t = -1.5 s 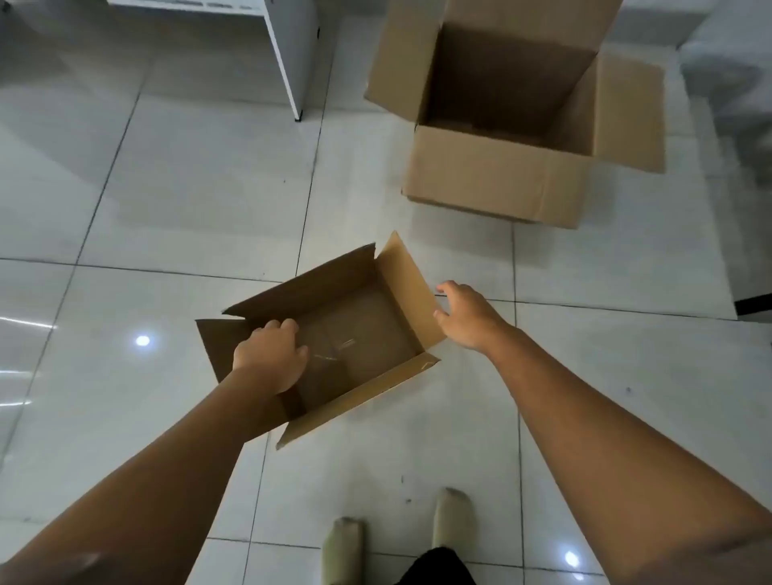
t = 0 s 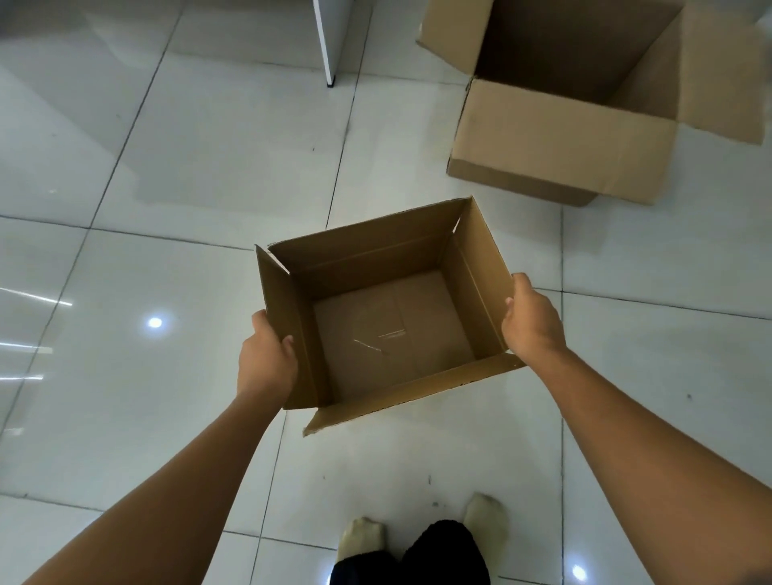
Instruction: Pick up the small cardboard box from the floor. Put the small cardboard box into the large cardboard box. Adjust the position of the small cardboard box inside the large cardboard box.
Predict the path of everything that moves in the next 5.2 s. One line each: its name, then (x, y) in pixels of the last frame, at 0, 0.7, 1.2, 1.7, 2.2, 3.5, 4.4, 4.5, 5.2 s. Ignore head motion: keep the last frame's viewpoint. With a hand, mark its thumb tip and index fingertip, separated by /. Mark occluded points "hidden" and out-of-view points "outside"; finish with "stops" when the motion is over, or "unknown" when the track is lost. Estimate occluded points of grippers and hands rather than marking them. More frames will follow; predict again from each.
small cardboard box: (388, 314) (713, 54) outside outside outside (592, 40) outside outside outside
large cardboard box: (577, 87) (577, 87) (577, 87) (577, 87) (577, 87) (557, 90) (507, 25) (503, 16) outside
left hand: (285, 336)/(267, 317) (471, 42)/(440, 9) outside outside outside (543, 69)/(506, 65) (483, 15)/(441, 31) (475, 7)/(434, 24) outside
right hand: (514, 306)/(514, 280) outside outside outside outside (643, 109)/(692, 93) (583, 26)/(625, 9) (577, 13)/(617, 2) outside

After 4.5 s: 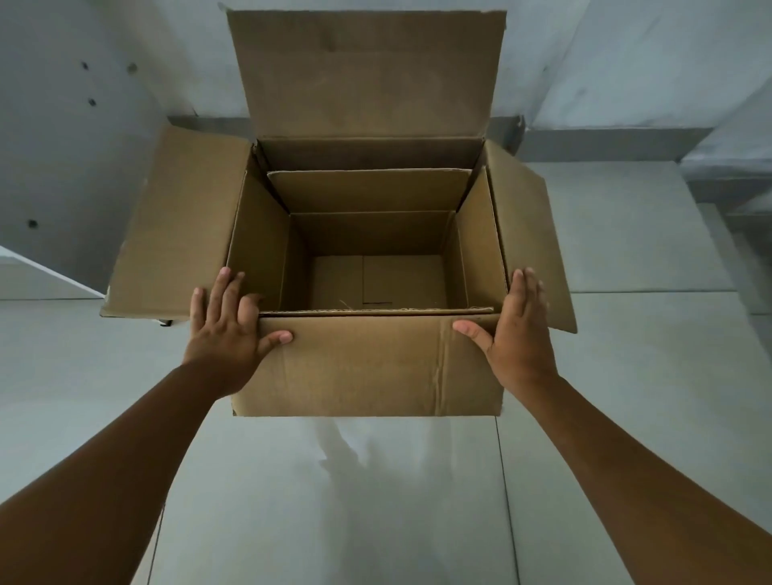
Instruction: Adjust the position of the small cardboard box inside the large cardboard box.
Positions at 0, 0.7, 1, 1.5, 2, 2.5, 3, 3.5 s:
small cardboard box: (369, 245) (286, 154) (278, 151) (272, 161) (223, 149) (212, 122) (208, 111) (206, 110)
large cardboard box: (369, 253) (241, 127) (206, 130) (170, 190) (114, 180) (132, 151) (132, 138) (117, 139)
left hand: (292, 326)/(253, 312) (214, 226)/(192, 225) (207, 220)/(168, 198) (126, 200)/(113, 197) (148, 196)/(86, 177) (156, 195)/(108, 158) (154, 184)/(108, 144) (147, 181)/(110, 147)
right hand: (457, 318)/(518, 268) (362, 219)/(422, 186) (364, 206)/(419, 169) (362, 209)/(415, 168) (304, 197)/(363, 160) (287, 166)/(340, 129) (287, 158)/(330, 121) (304, 158)/(334, 131)

